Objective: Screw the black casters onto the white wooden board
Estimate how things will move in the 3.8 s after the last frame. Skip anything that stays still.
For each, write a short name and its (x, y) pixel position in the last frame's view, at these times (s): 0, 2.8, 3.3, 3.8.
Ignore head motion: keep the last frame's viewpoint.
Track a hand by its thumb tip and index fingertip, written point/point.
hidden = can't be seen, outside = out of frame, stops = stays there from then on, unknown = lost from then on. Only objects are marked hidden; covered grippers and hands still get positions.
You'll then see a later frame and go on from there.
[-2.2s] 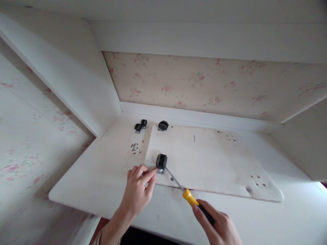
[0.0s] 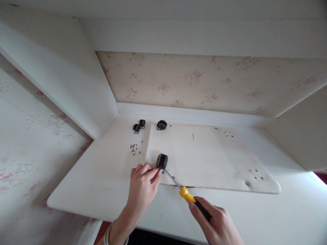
small dark screw: hidden (130, 160) (136, 163) (148, 169)
left hand: (158, 172)/(160, 174) (129, 161)/(129, 160) (135, 165)/(135, 161) (137, 176)/(143, 167)

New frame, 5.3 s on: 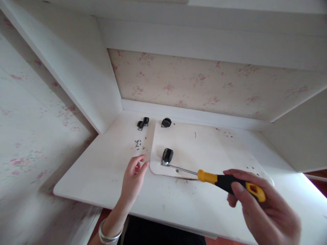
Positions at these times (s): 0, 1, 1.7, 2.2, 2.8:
yellow and black screwdriver: (206, 177) (186, 165) (186, 165) (181, 163) (167, 148)
small dark screw: (166, 165) (160, 162) stops
left hand: (149, 162)/(147, 157) (158, 162)/(152, 152) (160, 163)/(152, 151) (160, 163)/(153, 151) (159, 161)/(155, 150)
right hand: (232, 183)/(230, 175) (202, 165)/(202, 159) (202, 164)/(202, 160) (194, 159)/(194, 155) (168, 139)/(162, 127)

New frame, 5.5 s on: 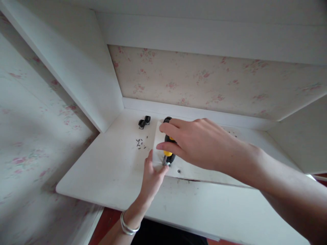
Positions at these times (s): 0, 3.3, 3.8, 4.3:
yellow and black screwdriver: (168, 151) (167, 157) (167, 160) (168, 161)
right hand: (163, 146)/(166, 134) (175, 155)/(179, 151) (173, 164)/(176, 154) (174, 159)/(181, 154)

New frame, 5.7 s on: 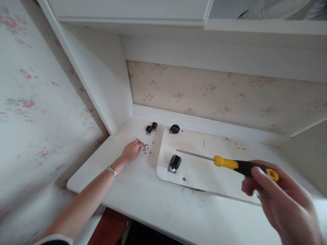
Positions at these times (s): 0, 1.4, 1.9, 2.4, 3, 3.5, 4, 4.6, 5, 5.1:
yellow and black screwdriver: hidden hidden hidden (200, 213) (219, 182) (206, 173) (190, 162) (189, 163) stops
small dark screw: hidden (167, 168) (166, 167) (167, 165) (180, 174) (176, 170) (178, 169) (178, 169) hidden hidden
left hand: (141, 147)/(145, 147) (167, 170)/(164, 173) (168, 168)/(166, 174) (171, 172)/(171, 178) (168, 168)/(160, 158) (168, 169)/(162, 159) stops

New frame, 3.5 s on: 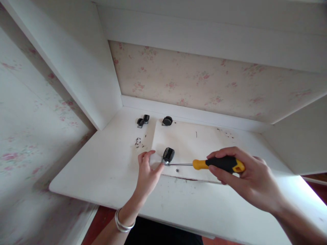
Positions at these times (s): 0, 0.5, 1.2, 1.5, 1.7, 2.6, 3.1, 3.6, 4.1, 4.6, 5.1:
yellow and black screwdriver: (199, 165) (184, 156) (182, 157) (180, 154) (181, 155) (178, 160) (179, 157) (178, 160) (176, 160) (172, 162) (178, 159)
left hand: (161, 162)/(155, 152) (161, 163)/(154, 153) (161, 163)/(154, 153) (161, 163)/(154, 153) (161, 163)/(154, 154) (156, 161)/(155, 154) (151, 159)/(154, 154) stops
right hand: (211, 166)/(214, 158) (192, 153)/(189, 145) (181, 150)/(193, 143) (179, 146)/(190, 136) (183, 149)/(185, 136) (182, 154)/(182, 141) (184, 155)/(189, 143) (185, 157)/(185, 146) (178, 155)/(191, 145) (179, 159)/(185, 153) (194, 158)/(185, 155)

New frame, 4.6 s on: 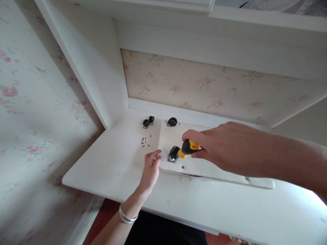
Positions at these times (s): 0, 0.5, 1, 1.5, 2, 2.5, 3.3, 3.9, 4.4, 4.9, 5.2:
yellow and black screwdriver: (182, 153) (186, 152) (186, 152) (184, 152) (183, 152) (184, 152) (187, 152) (191, 156) (222, 164) (228, 186) (225, 173)
left hand: (159, 156)/(161, 151) (159, 156)/(161, 151) (159, 155)/(161, 151) (159, 155)/(161, 151) (159, 155)/(161, 151) (159, 155)/(160, 151) (160, 155)/(160, 151) (161, 156)/(161, 151) (149, 159)/(151, 157) (153, 149)/(154, 151) (159, 150)/(160, 157)
right hand: (189, 150)/(193, 146) (201, 150)/(192, 148) (190, 149)/(201, 144) (188, 148)/(202, 143) (187, 150)/(201, 146) (196, 149)/(197, 145) (188, 150)/(192, 137) (191, 148)/(208, 145) (245, 161)/(248, 176) (262, 190)/(253, 192) (253, 162)/(243, 162)

